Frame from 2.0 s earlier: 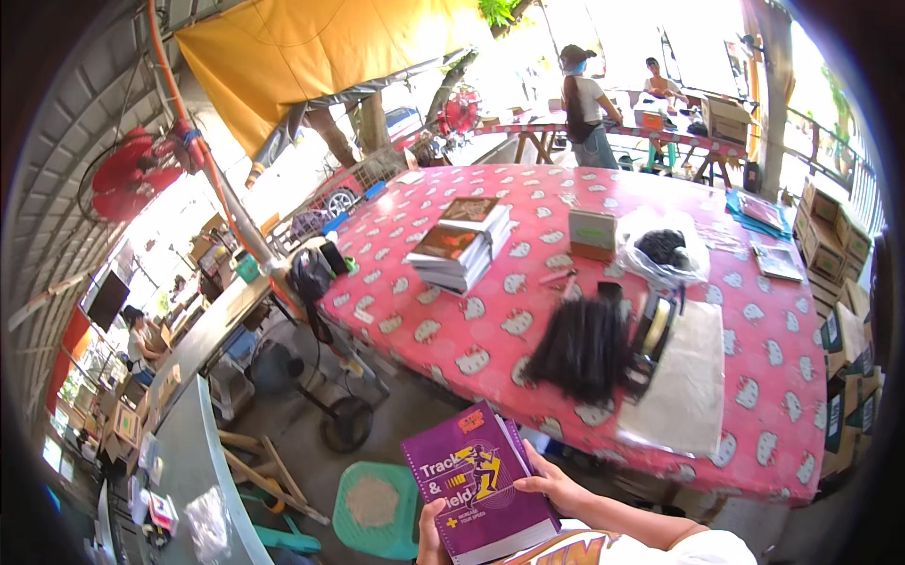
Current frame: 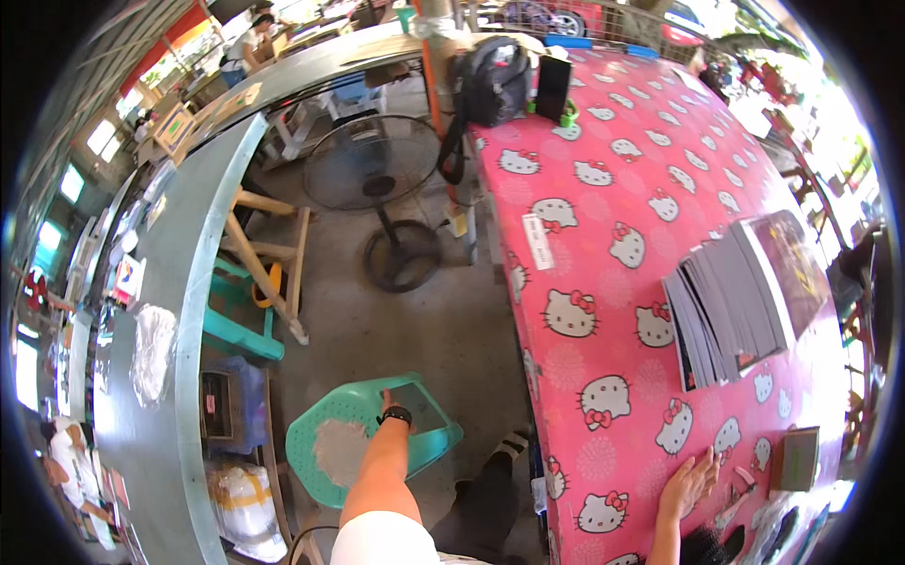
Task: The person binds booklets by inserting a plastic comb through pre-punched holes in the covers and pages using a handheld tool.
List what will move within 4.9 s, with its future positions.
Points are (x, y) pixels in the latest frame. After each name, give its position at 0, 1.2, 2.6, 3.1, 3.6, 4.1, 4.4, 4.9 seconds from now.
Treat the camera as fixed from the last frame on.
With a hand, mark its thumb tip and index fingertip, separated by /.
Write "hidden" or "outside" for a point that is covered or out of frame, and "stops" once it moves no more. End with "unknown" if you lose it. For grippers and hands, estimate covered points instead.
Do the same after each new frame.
green plastic stool: (353, 444) (405, 394) hidden hidden hidden (484, 352) stops
purple Track & Field booklet: (789, 266) (789, 266) (789, 266) (789, 266) (789, 266) (789, 266) (789, 273) (836, 359)
wooden booklet holder: (795, 459) (795, 459) (795, 459) (795, 459) (777, 456) (744, 428) (634, 420) (682, 468)
left hand: (412, 431)/(403, 419) (448, 414)/(454, 396) (558, 350)/(567, 359) (608, 350)/(615, 348) (611, 350)/(617, 349) (646, 248)/(647, 253) (745, 225)/(732, 211) (782, 251)/(794, 245)
right hand: (692, 460)/(711, 450) (663, 448)/(688, 438) (681, 452)/(707, 465) (757, 455)/(763, 452) (786, 473)/(806, 458) (736, 477)/(765, 454) (623, 424)/(648, 402) (713, 502)/(740, 514)

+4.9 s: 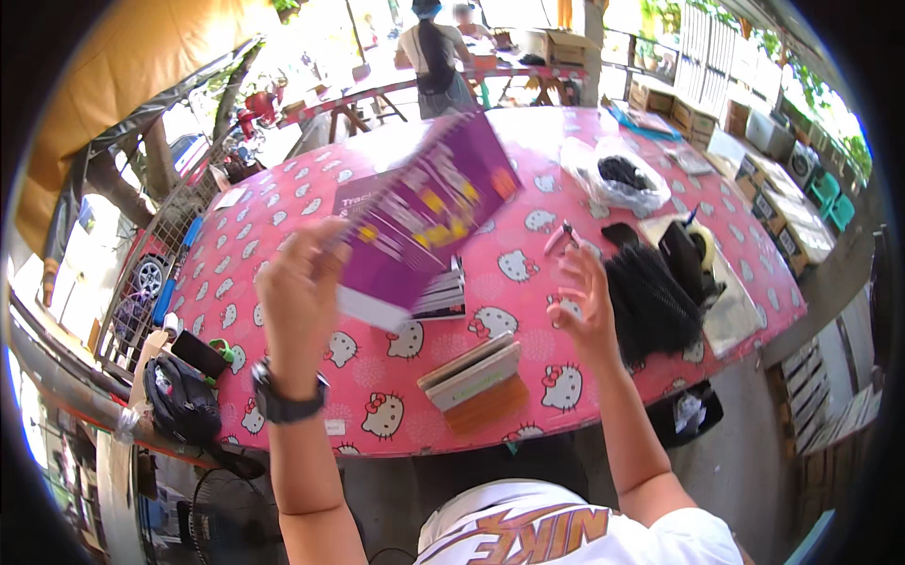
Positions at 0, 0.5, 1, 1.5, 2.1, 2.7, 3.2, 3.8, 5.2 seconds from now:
purple Track & Field booklet: (421, 219) (490, 347) (439, 388) (451, 395) (446, 397) (446, 400) (449, 402) (451, 404) (446, 391)
black rubber hand tool: (619, 236) (619, 236) (619, 236) (619, 236) (619, 236) (619, 236) (619, 236) (587, 214) (526, 370)
black plastic binding coil: hidden hidden hidden (629, 288) (553, 407) (546, 410) (563, 403) hidden (528, 399)
left hand: (340, 249)/(338, 231) (434, 359)/(446, 342) (369, 370)/(375, 355) (379, 385)/(369, 366) (535, 407)/(525, 385) (512, 411)/(518, 401) (528, 416)/(525, 403) (538, 414)/(529, 400) (498, 403)/(482, 392)
right hand: (551, 299)/(569, 264) (522, 352)/(518, 343) (523, 406)/(510, 378) (621, 294)/(622, 284) (558, 416)/(541, 396) (551, 421)/(529, 398) (594, 262)/(594, 247) (603, 218)/(604, 199) (545, 387)/(532, 373)

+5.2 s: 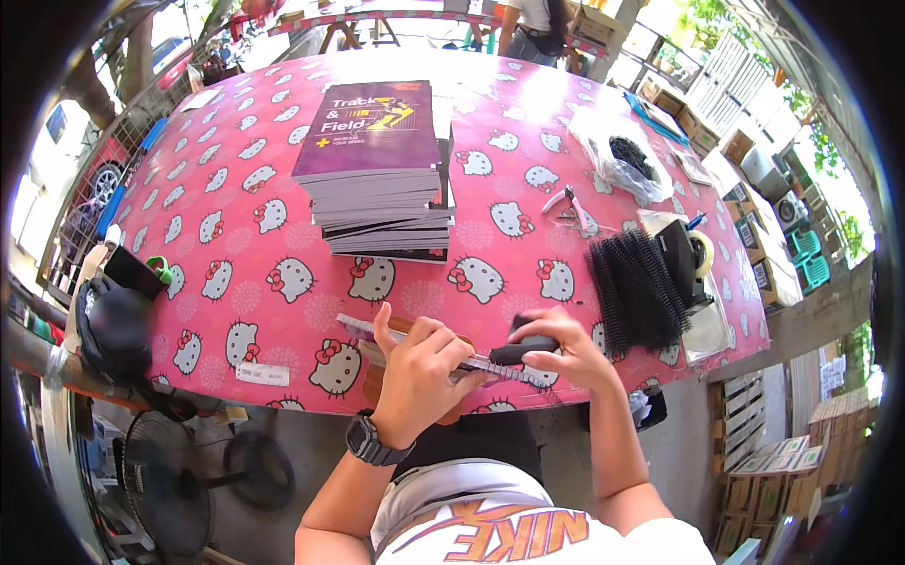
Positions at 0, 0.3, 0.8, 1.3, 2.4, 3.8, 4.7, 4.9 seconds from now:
purple Track & Field booklet: (417, 347) (427, 342) (427, 342) (430, 353) (432, 368) (461, 357) (260, 349) (255, 346)
wooden booklet holder: (385, 370) (385, 370) (385, 370) (385, 370) (385, 370) (385, 370) (441, 373) (440, 365)
black rubber hand tool: (526, 343) (527, 338) (496, 357) (500, 346) (480, 351) hidden hidden (541, 355)
black plastic binding coil: (520, 376) (507, 370) (571, 399) (548, 371) hidden (498, 357) (246, 333) (245, 326)
left hand: (484, 375)/(469, 360) (480, 368)/(463, 338) (476, 368)/(451, 314) (413, 353)/(399, 341) (420, 367)/(419, 352) (469, 360)/(464, 342) (161, 405)/(157, 381) (198, 401)/(187, 390)
right hand: (547, 368)/(524, 346) (554, 363)/(514, 345) (517, 373)/(485, 340) (504, 351)/(488, 325) (502, 359)/(466, 341) (480, 373)/(484, 339) (486, 377)/(484, 319) (489, 364)/(476, 337)

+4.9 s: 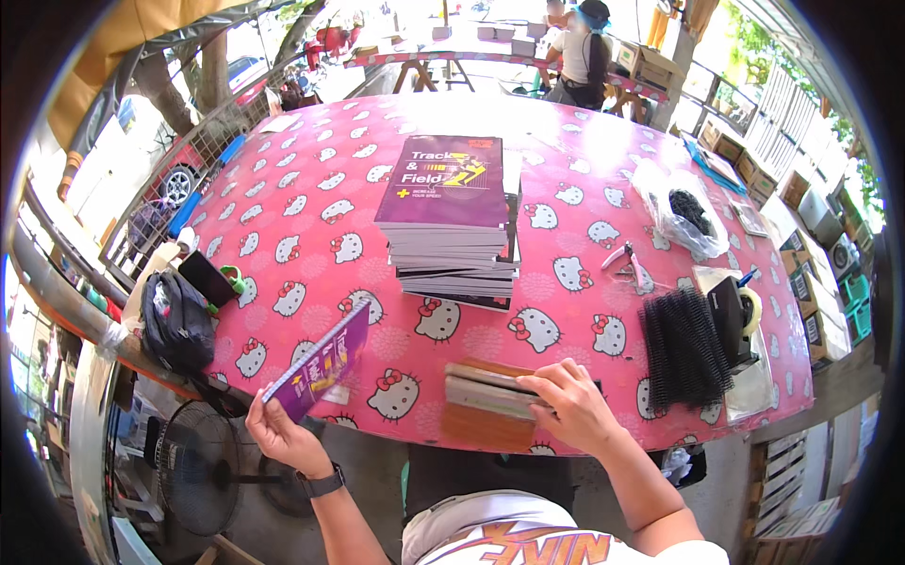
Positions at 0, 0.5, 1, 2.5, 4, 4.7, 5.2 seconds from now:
purple Track & Field booklet: (322, 364) (358, 351) (349, 359) (358, 353) (328, 369) (335, 364) (338, 371)
purple Track & Field booklet: (445, 181) (445, 181) (480, 230) (511, 360) (495, 364) (502, 352) (506, 355)
black plastic binding coil: (317, 346) (397, 352) (390, 354) (397, 343) (293, 358) (303, 354) (302, 360)
left hand: (263, 403)/(253, 391) (398, 415)/(390, 399) (434, 389)/(391, 354) (405, 367)/(380, 337) (310, 359)/(288, 353) (319, 351)/(297, 347) (320, 356)/(296, 352)
right hand: (535, 408)/(526, 382) (483, 239)/(485, 228) (531, 284)/(540, 262) (565, 410)/(572, 376) (524, 408)/(554, 361) (532, 398)/(546, 372) (535, 402)/(545, 379)

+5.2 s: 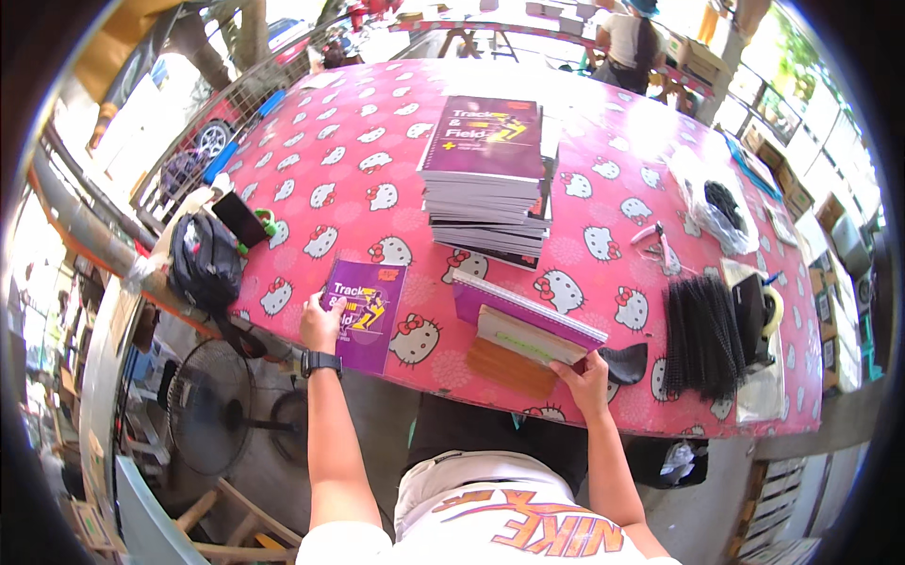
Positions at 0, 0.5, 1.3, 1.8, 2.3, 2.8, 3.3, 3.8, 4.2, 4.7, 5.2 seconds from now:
purple Track & Field booklet: (359, 315) (367, 310) (362, 315) (359, 314) (354, 318) (371, 297) stops
purple Track & Field booklet: (527, 312) (534, 299) (534, 304) (535, 307) (526, 310) (534, 304) (411, 350) (565, 302) (577, 330) (574, 356) (543, 319)
black plastic binding coil: (325, 299) (329, 303) (321, 309) (321, 308) (318, 308) (344, 285) stops
left hand: (343, 299)/(320, 294) (349, 296)/(326, 291) (315, 299)/(327, 295) (324, 299)/(327, 298) (330, 302)/(319, 292) (474, 274)/(477, 267) (404, 253)/(417, 261) (476, 294)/(479, 261) (502, 299)/(499, 276) (499, 316)/(507, 297) (487, 318)/(474, 271)
right hand: (550, 364)/(562, 343) (557, 359)/(571, 340) (560, 360)/(569, 343) (558, 362)/(567, 346) (576, 361)/(590, 337) (600, 341)/(606, 336) (544, 362)/(544, 332) (609, 357)/(613, 342) (608, 362)/(610, 353) (609, 371)/(614, 355) (580, 374)/(609, 322)

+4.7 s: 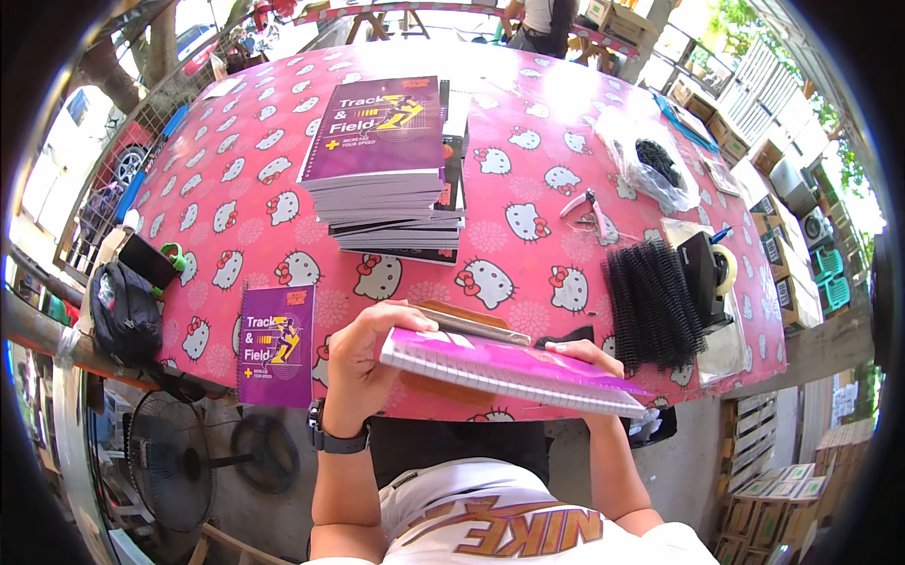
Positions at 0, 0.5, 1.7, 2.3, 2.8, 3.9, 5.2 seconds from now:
purple Track & Field booklet: (509, 371) (469, 329) (444, 342) (425, 342) (424, 341) (421, 352) (453, 317)
black rubber hand tool: (568, 338) (568, 338) (568, 338) (568, 338) (568, 338) (546, 345) (572, 347)
black plastic binding coil: hidden hidden hidden (559, 365) (555, 367) (554, 389) (542, 381)
left hand: (414, 340)/(418, 321) (405, 338)/(382, 285) (347, 349)/(300, 314) (521, 369)/(526, 334) (502, 374)/(511, 372) (529, 385)/(520, 367) (506, 373)/(489, 343)
right hand: (554, 371)/(557, 352) (523, 374)/(547, 314) (662, 294)/(661, 268) (551, 371)/(547, 353) (548, 376)/(541, 367) (545, 375)/(555, 327) (582, 353)/(547, 334)

